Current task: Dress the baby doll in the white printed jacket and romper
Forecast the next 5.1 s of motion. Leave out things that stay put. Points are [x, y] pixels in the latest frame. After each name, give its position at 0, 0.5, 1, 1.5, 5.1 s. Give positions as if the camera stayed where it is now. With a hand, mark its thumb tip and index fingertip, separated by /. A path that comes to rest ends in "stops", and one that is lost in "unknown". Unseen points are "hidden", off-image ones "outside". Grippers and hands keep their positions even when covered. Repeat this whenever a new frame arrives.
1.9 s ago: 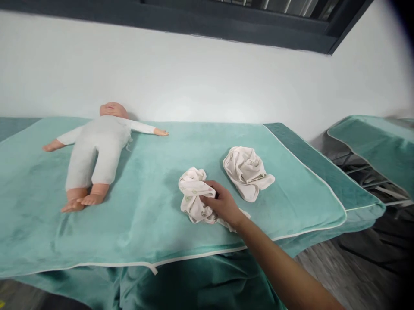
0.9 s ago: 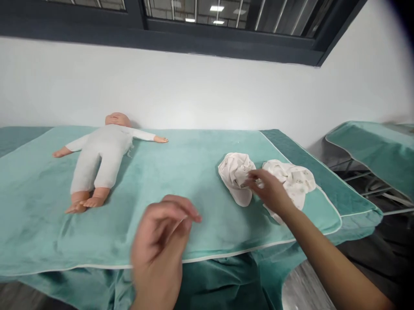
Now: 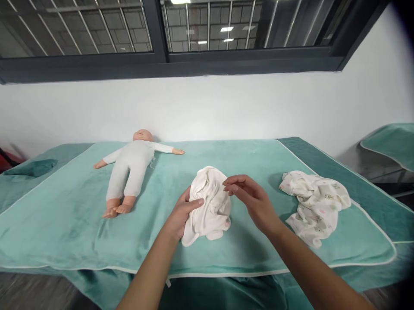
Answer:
white printed baby jacket: [209, 204] [199, 220] [181, 195] [187, 209] [204, 185]
left hand: [205, 199]/[204, 185] [201, 202]/[196, 176] [139, 180]/[152, 162] [128, 198]/[132, 186] [191, 172]/[190, 165]
right hand: [232, 188]/[228, 185] [209, 188]/[205, 189] [218, 161]/[207, 157] [242, 173]/[230, 169] [223, 175]/[220, 162]

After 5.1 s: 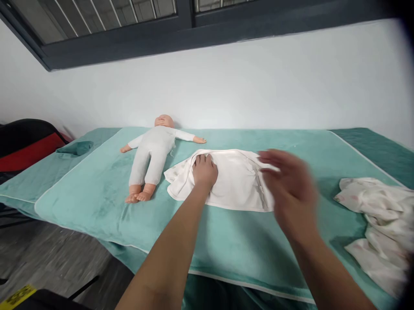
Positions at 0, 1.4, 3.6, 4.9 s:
baby doll: [155, 145] [155, 145] [233, 174] [238, 171]
white printed baby jacket: [226, 179] [227, 175] [263, 183] [203, 186]
left hand: [212, 163]/[211, 155] [211, 170]/[213, 164] [222, 170]/[214, 163] [179, 166]/[182, 167]
right hand: [256, 173]/[254, 155] [238, 172]/[236, 162] [229, 140]/[238, 132] [191, 164]/[196, 162]

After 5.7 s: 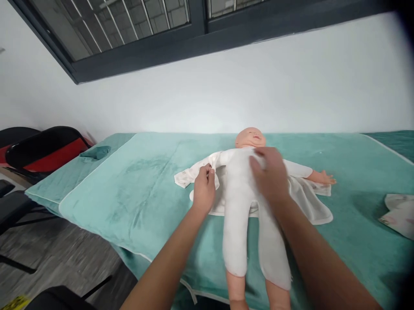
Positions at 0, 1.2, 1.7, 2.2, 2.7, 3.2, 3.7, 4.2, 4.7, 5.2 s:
baby doll: [246, 185] [249, 191] [250, 199] [247, 190] [248, 196] [240, 196] [232, 198] [238, 189] [235, 192] [235, 192]
white printed baby jacket: [217, 185] [235, 177] [251, 184] [269, 188] [273, 189] [266, 189] [265, 184] [263, 178] [241, 180] [238, 180]
left hand: [212, 168]/[214, 173] [240, 188]/[236, 173] [257, 163]/[251, 154] [236, 147]/[240, 142] [270, 163]/[275, 155] [264, 156]/[273, 152] [253, 162]/[256, 156] [258, 146]/[264, 143] [222, 156]/[220, 153] [181, 180]/[184, 166]
right hand: [254, 156]/[253, 149] [263, 170]/[259, 162] [271, 170]/[265, 167] [315, 166]/[319, 163] [304, 157]/[305, 155] [285, 169]/[293, 175] unknown

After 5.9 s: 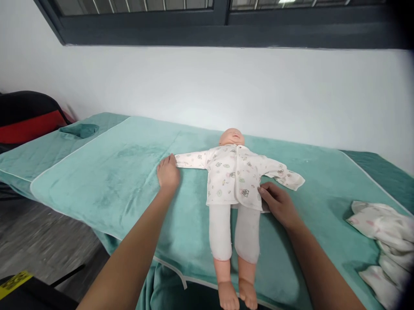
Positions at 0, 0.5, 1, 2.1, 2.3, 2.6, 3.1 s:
left hand: [171, 166]/[173, 155] [170, 164]/[173, 158] [172, 163]/[175, 159] [167, 168]/[168, 157] [169, 167]/[167, 160] [195, 171]/[195, 169] [194, 171]/[196, 170]
right hand: [258, 189]/[261, 196] [288, 177]/[296, 175] [308, 166]/[311, 161] [269, 179]/[271, 193] [270, 178]/[270, 187] [245, 154]/[251, 161] [244, 151]/[242, 155]

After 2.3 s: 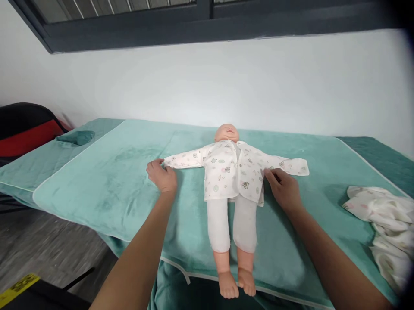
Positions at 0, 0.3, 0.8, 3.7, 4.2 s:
white printed baby jacket: [233, 171] [231, 171] [231, 171] [234, 157] [234, 157]
white printed romper pants: [387, 228] [387, 228] [387, 228] hidden [219, 264]
left hand: [166, 167]/[164, 160] [192, 169]/[193, 167] [192, 169]/[193, 168] [196, 253]/[198, 240] [199, 248]/[211, 228]
right hand: [266, 170]/[267, 179] [240, 148]/[246, 155] [238, 146]/[237, 150] unknown

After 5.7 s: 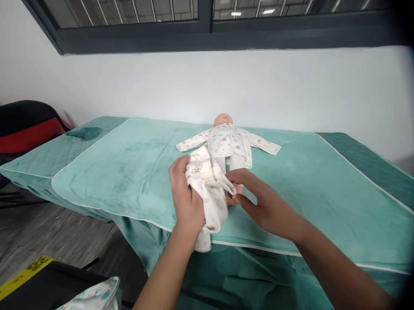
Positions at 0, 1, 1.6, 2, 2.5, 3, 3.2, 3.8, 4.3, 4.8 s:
white printed romper pants: [208, 191] [209, 198] [213, 196] [215, 191] [213, 194] [233, 193] [234, 205] [237, 206] [226, 186] [228, 181]
left hand: [197, 177]/[191, 157] [221, 166]/[219, 153] [228, 173]/[228, 165] [214, 144]/[218, 142] [210, 165]/[216, 153] [230, 174]/[230, 166] [236, 182]/[232, 181] [249, 188]/[244, 186] [236, 160]/[236, 154] [229, 153]/[225, 150]
right hand: [239, 195]/[223, 179] [219, 140]/[224, 146] [223, 129]/[220, 145] [226, 173]/[225, 164] [226, 154]/[222, 159] [253, 149]/[229, 156] [251, 187]/[239, 185] [257, 184]/[252, 183] [253, 159]/[248, 157] [229, 158]/[227, 159]

